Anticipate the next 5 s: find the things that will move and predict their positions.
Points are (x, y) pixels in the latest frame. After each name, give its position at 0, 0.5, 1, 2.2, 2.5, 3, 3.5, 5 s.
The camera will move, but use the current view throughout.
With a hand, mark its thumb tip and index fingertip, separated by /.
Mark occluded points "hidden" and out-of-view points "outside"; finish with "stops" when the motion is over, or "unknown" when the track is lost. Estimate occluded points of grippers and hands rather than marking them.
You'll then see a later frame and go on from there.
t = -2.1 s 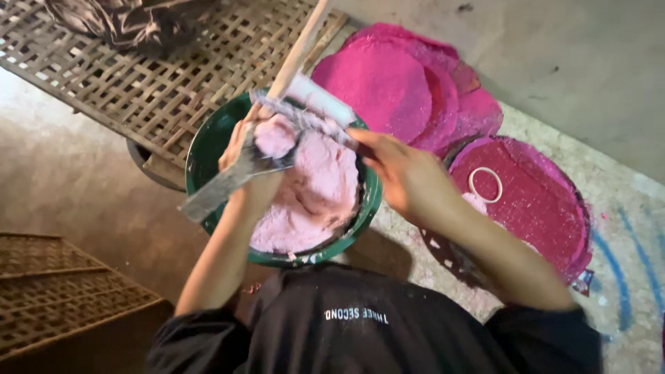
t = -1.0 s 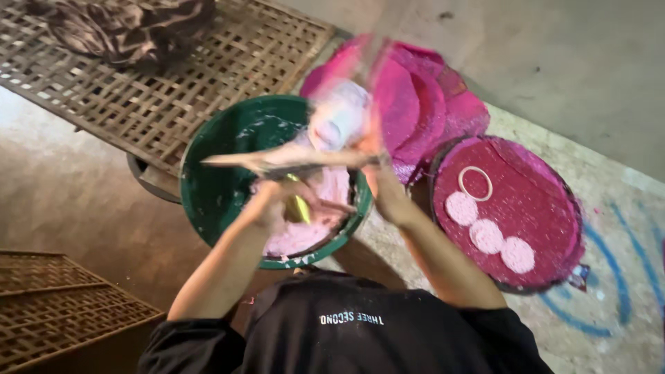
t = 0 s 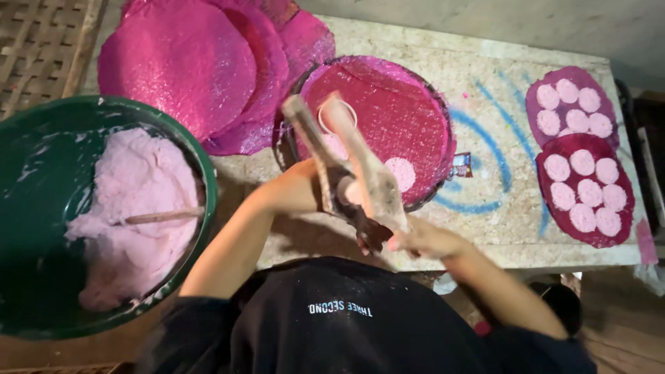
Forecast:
wooden dough press with brass nozzle: (353, 190) (441, 168) (440, 153) (354, 146) (362, 137) (358, 148) (355, 133) (413, 132)
white ring mold: (338, 116) (338, 116) (342, 147) (341, 161) (341, 161) (341, 161) (341, 161) (332, 119)
left hand: (330, 206)/(345, 176) (294, 140)/(288, 123) (320, 175)/(331, 153) (278, 96)/(293, 101) (296, 95)/(307, 99) (295, 98)/(309, 102) (290, 83)/(304, 90) (328, 125)/(322, 93)
right hand: (389, 243)/(360, 218) (432, 222)/(418, 192) (433, 206)/(417, 182) (388, 147)/(399, 194) (393, 143)/(405, 176) (391, 150)/(404, 190) (384, 142)/(392, 170) (442, 161)/(411, 180)

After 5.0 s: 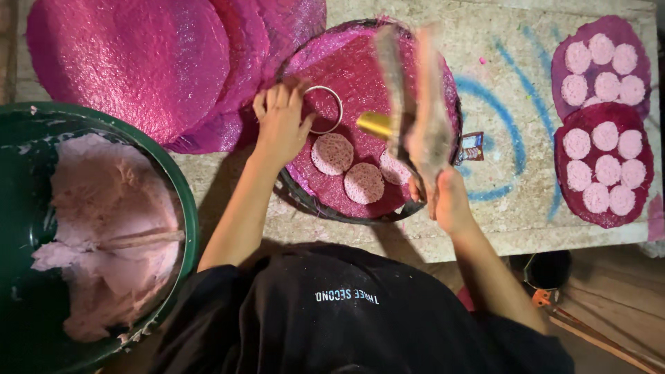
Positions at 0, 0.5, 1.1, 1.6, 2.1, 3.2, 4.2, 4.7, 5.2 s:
wooden dough press with brass nozzle: (418, 130) (328, 105) (323, 94) (356, 98) (284, 284) outside outside (29, 293) (5, 290)
wooden spatula stick: (135, 240) (135, 240) (135, 240) (135, 240) hidden (71, 285) (139, 308) (3, 368) (10, 332)
white ring mold: (320, 109) (307, 119) stops
left hand: (316, 113)/(306, 75) (242, 39)/(259, 54) (246, 36)/(257, 53) (282, 36)/(294, 49) (325, 253)/(345, 217) outside outside (49, 292)/(11, 273) (11, 285)/outside
right hand: (450, 173)/(411, 183) (366, 106)/(378, 136) (359, 100)/(368, 116) (395, 105)/(408, 124) (370, 345)/(389, 278) (66, 279)/(45, 241) (160, 316)/(141, 308) (44, 355)/(24, 349) (82, 324)/(57, 317)

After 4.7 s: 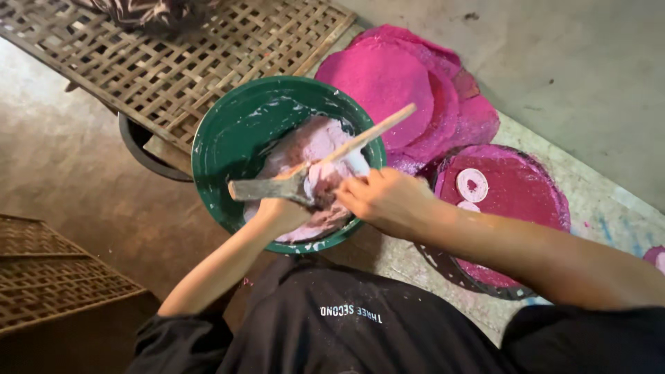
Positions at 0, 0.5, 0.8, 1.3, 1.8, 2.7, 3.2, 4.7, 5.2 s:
wooden dough press with brass nozzle: (312, 177) (320, 164) (293, 127) (289, 113) (286, 79) (549, 264) (545, 219) (571, 236) (623, 301)
wooden spatula stick: (338, 190) (338, 178) (332, 117) (343, 127) (320, 184) (356, 201) stops
white ring mold: (472, 185) (472, 185) (472, 185) (472, 185) (472, 185) (472, 185) (472, 185) (478, 204) (469, 204)
left hand: (320, 183)/(317, 160) (327, 163)/(328, 142) (297, 133)/(289, 112) (301, 124)/(295, 104) (296, 126)/(297, 105) (532, 295)/(556, 282) (513, 134)/(545, 147) (453, 217)/(469, 201) (472, 223)/(475, 179)
right hand: (358, 197)/(354, 188) (367, 199)/(361, 187) (390, 164)/(374, 125) (360, 158)/(354, 132) (352, 189)/(347, 154) (558, 302)/(596, 242) (581, 241)/(531, 246) (601, 276)/(544, 250) (637, 350)/(579, 299)

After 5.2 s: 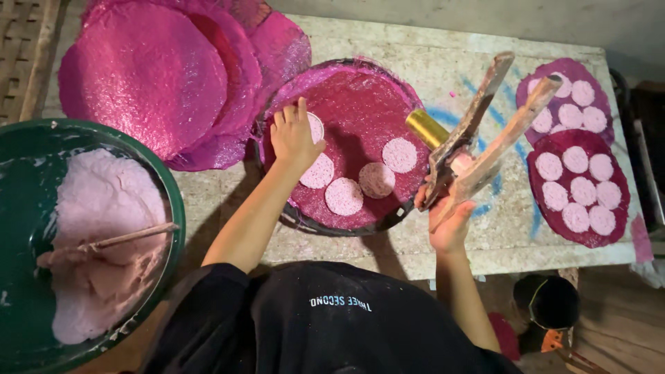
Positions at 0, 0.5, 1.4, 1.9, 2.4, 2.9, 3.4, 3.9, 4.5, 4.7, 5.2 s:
wooden dough press with brass nozzle: (462, 163) (482, 179) (368, 132) (368, 130) (362, 137) (359, 121) (422, 113) (493, 186) outside outside outside
white ring mold: (306, 129) (344, 133) (353, 153) (353, 153) (353, 153) (353, 153) (346, 144) (345, 99) (312, 122) stops
left hand: (323, 144)/(299, 96) (356, 152)/(352, 98) (298, 75)/(314, 84) (308, 86)/(318, 93) (306, 89)/(316, 95) (303, 73)/(310, 83) (346, 162)/(340, 116) (371, 136)/(365, 64) (238, 354)/(261, 322) outside outside
right hand: (478, 211)/(433, 176) (499, 224)/(453, 188) (400, 143)/(405, 177) (397, 139)/(403, 157) (391, 144)/(401, 173) (387, 132)/(401, 155) (443, 161)/(413, 163) (485, 218)/(455, 223) outside/(264, 339) outside outside

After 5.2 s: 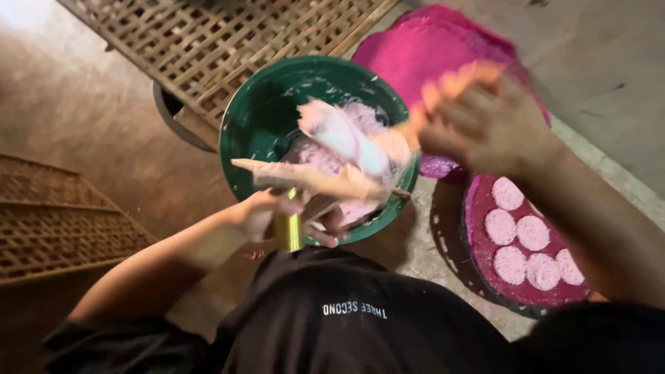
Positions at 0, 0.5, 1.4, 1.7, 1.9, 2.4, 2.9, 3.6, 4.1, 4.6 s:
wooden dough press with brass nozzle: (332, 166) (236, 148) (309, 142) (351, 144) (355, 154) (362, 146) (357, 141) (335, 103) (312, 54) (504, 237)
wooden spatula stick: (395, 191) (339, 171) (398, 181) (409, 147) (420, 177) (425, 172) (416, 170) (400, 122) (373, 181) (371, 186)
left hand: (297, 211)/(324, 205) (260, 158)/(243, 139) (322, 161)/(305, 113) (360, 158)/(357, 121) (370, 170)/(368, 144) (372, 155)/(369, 114) (365, 151)/(363, 103) (343, 111)/(333, 85) (327, 97)/(330, 74) (450, 252)/(469, 222)
right hand: (426, 126)/(422, 119) (365, 182)/(355, 169) (423, 187)/(406, 187) (410, 157)/(406, 153) (410, 189)/(404, 174) (411, 185)/(408, 170) (399, 179)/(399, 163) (412, 161)/(409, 140) (387, 199)/(379, 169) (653, 273)/(622, 191)

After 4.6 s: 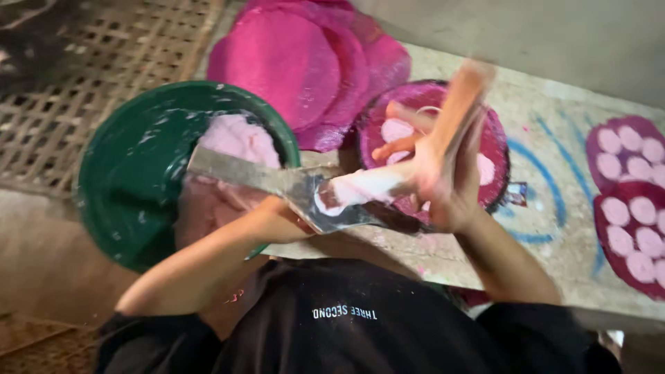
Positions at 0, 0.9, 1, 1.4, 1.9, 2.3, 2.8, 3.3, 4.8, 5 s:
wooden dough press with brass nozzle: (359, 192) (510, 202) (536, 213) (554, 216) (537, 207) (543, 218) (552, 234) (543, 197) (444, 169) (453, 172)
wooden spatula stick: (259, 194) (273, 202) stops
round black tray with magenta mat: (431, 156) (431, 156) (431, 164) (419, 176) (421, 167) (430, 154) (426, 159) (418, 153) (436, 155) (436, 155)
left hand: (335, 224)/(342, 188) (458, 175)/(491, 152) (422, 113)/(413, 93) (358, 151)/(357, 142) (390, 227)/(385, 215) (388, 159)/(365, 122) (365, 164)/(363, 161) (366, 182)/(352, 174) (383, 127)/(395, 128) (393, 131)/(406, 131)
right hand: (449, 175)/(417, 109) (521, 262)/(486, 220) (522, 267)/(503, 229) (529, 263)/(514, 229) (516, 256)/(500, 224) (512, 265)/(505, 235) (513, 272)/(516, 242) (521, 244)/(508, 215) (481, 179)/(466, 213) (487, 181)/(481, 212)

